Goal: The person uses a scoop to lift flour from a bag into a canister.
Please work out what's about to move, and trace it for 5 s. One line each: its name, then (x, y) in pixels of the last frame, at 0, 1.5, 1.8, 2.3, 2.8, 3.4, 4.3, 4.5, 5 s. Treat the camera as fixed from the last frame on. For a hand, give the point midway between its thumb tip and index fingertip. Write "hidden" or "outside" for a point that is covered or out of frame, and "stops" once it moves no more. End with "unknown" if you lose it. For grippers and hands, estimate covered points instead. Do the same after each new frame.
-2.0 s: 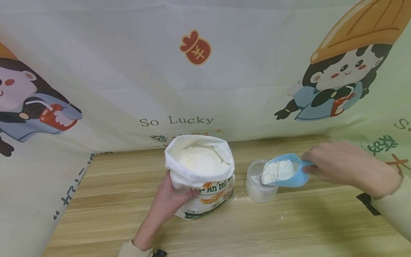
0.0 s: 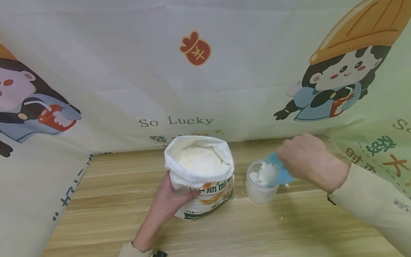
light blue plastic scoop: (277, 170) (292, 172) (285, 162) (257, 144) (235, 146) (220, 155) (217, 163) (215, 163) (210, 162)
right hand: (281, 159) (299, 171) (295, 166) (270, 151) (251, 146) (236, 153) (232, 154) (225, 157) (221, 156)

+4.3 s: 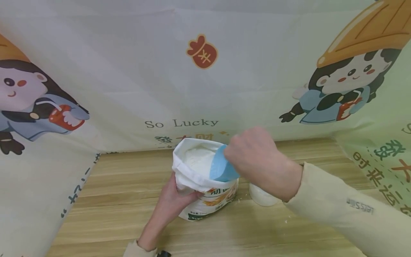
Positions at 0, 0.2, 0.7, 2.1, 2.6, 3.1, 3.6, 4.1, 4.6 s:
light blue plastic scoop: (222, 165) (219, 165) (215, 164) (209, 164) (209, 164) (209, 163) (208, 160) stops
right hand: (237, 156) (230, 159) (226, 158) (218, 165) (219, 165) (220, 167) (218, 163) (221, 162) (224, 161)

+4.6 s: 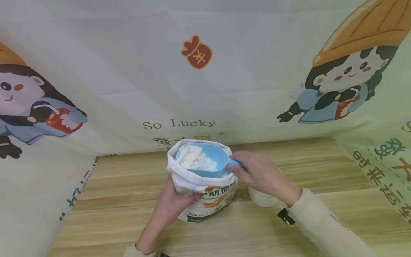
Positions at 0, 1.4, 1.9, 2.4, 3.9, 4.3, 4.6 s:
light blue plastic scoop: (208, 159) (223, 152) (234, 153) (249, 153) (295, 169) (300, 173) (302, 174)
right hand: (222, 162) (238, 157) (248, 159) (262, 160) (303, 174) (307, 176) (309, 178)

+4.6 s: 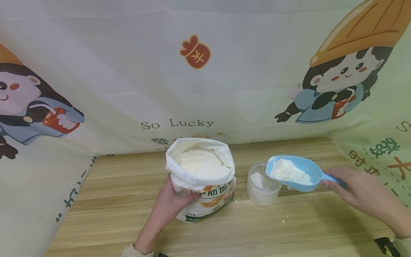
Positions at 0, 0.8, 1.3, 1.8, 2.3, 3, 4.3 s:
light blue plastic scoop: (299, 173) (297, 175) (296, 174) (295, 172) (295, 173) (294, 172) (289, 172)
right hand: (307, 177) (307, 175) (306, 171) (303, 168) (302, 169) (302, 170) (295, 168)

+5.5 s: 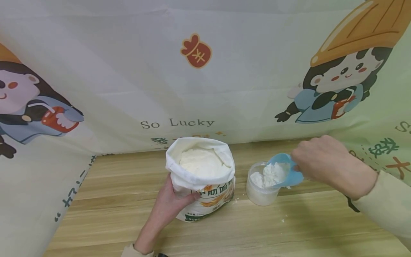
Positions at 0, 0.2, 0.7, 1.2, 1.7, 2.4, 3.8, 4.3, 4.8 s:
light blue plastic scoop: (284, 171) (285, 171) (284, 169) (283, 168) (284, 167) (290, 165) (232, 155) (224, 158) (224, 164)
right hand: (289, 165) (289, 164) (291, 162) (292, 161) (293, 164) (301, 167) (252, 156) (242, 156) (238, 157)

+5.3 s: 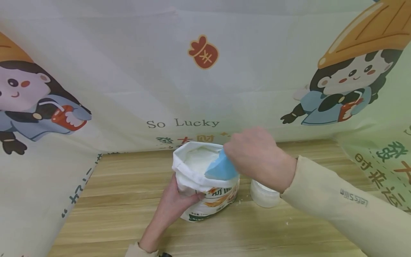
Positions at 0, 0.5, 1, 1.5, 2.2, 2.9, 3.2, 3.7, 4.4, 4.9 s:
light blue plastic scoop: (223, 166) (218, 168) (211, 167) (208, 164) (208, 162) (208, 161) (208, 161) (208, 159) (210, 159) (212, 158)
right hand: (236, 154) (227, 155) (220, 157) (220, 158) (218, 160) (221, 164) (220, 164) (220, 164) (223, 163) (228, 163)

